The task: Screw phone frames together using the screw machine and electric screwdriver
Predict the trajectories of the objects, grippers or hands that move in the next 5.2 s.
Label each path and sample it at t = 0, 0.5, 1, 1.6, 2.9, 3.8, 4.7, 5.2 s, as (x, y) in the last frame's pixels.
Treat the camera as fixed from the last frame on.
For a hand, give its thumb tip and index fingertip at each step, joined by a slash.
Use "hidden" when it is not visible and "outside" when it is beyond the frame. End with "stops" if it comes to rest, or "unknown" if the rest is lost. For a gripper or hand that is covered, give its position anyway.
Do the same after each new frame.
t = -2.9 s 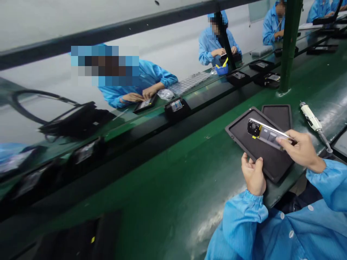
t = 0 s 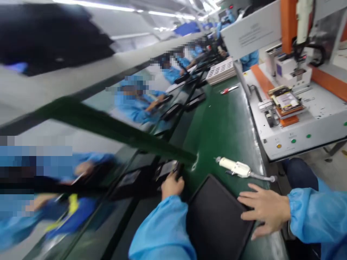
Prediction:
black foam tray with tape strips: (168, 172) (164, 189) (162, 244) (229, 235) (220, 227) stops
phone frame with yellow tab: (167, 169) (163, 184) (164, 236) (233, 228) (231, 214) outside outside (288, 137)
phone frame with yellow tab: (286, 100) (286, 100) (286, 100) (286, 100) (286, 100) (287, 98) (216, 229) (221, 222)
left hand: (182, 176)/(182, 170) (173, 198)/(168, 195) outside/(168, 252) (213, 230)/(208, 227) (216, 205)/(214, 225) (275, 249)/(275, 230) (281, 243)/(286, 235) (299, 239)/(284, 216)
right hand: (252, 243)/(241, 218) (251, 236)/(243, 216) (256, 231)/(242, 210) (248, 218)/(239, 199) (241, 219)/(233, 206) (286, 107)/(284, 106) (226, 255)/(227, 222) (267, 138)/(260, 116)

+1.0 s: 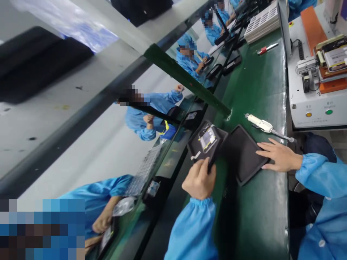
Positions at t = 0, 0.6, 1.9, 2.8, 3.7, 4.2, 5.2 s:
black foam tray with tape strips: (206, 145) (244, 158) (239, 155) stops
phone frame with yellow tab: (207, 139) (248, 152) (247, 146) (278, 182) (282, 186) (318, 97) (330, 57)
phone frame with yellow tab: (335, 58) (335, 58) (335, 58) (336, 55) (236, 153) (240, 151) (240, 151)
left hand: (212, 162)/(208, 156) (234, 155)/(231, 153) (238, 143)/(235, 153) (274, 178)/(277, 171) (279, 175)/(285, 175) (295, 180)/(288, 163) (286, 173)/(287, 166)
right hand: (262, 167)/(256, 153) (259, 158)/(254, 146) (254, 157)/(250, 148) (330, 67)/(328, 67) (240, 167)/(244, 152) (293, 94)/(293, 70) (322, 43)/(328, 38)

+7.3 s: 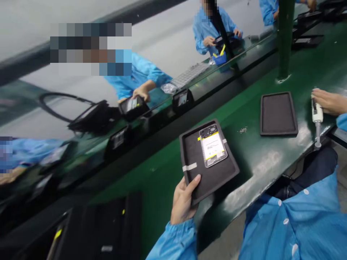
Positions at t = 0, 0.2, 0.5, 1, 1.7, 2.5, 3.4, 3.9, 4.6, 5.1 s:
black foam tray with tape strips: (208, 160) (211, 171) (220, 167) stops
phone frame with yellow tab: (213, 145) (213, 157) (219, 156) (219, 156) (219, 156) (219, 156) (219, 156) (219, 156) (220, 153) hidden
white electric screwdriver: (317, 108) (326, 119) (276, 121) (173, 155) (182, 154) (181, 154) hidden hidden hidden hidden
left hand: (203, 174)/(200, 169) (207, 185)/(204, 179) (200, 177)/(191, 173) (181, 157)/(156, 140) (181, 161)/(159, 145) (180, 161)/(162, 155) unknown
right hand: (314, 105)/(313, 106) (319, 109)/(323, 106) (266, 117)/(269, 106) unknown

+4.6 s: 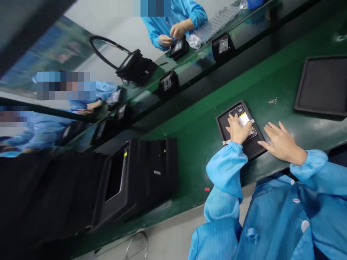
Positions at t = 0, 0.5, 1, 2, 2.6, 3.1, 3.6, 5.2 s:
black foam tray with tape strips: (241, 132) (241, 132) (241, 132) (242, 133) (78, 191) hidden hidden hidden
phone frame with yellow tab: (243, 121) hidden hidden (241, 131) (74, 191) hidden hidden hidden
right hand: (263, 139)/(264, 130) (262, 139)/(263, 135) (262, 140)/(262, 137) (261, 149)/(258, 135) (262, 158)/(260, 139) (253, 158)/(252, 144) outside outside

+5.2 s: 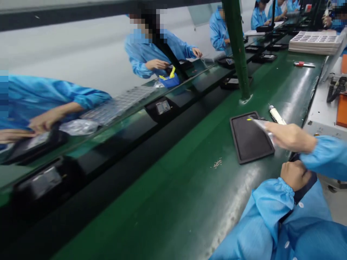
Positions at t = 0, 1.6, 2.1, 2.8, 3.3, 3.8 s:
phone frame with yellow tab: (263, 128) (239, 149) hidden hidden hidden hidden
black foam tray: (234, 82) (235, 118) (245, 129) stops
phone frame with yellow tab: (234, 81) (233, 114) (243, 125) (255, 133) (301, 140) outside
right hand: (276, 134)/(268, 132) (223, 136)/(228, 139) (244, 139)/(247, 133) (281, 154)/(277, 151) (335, 149)/outside outside

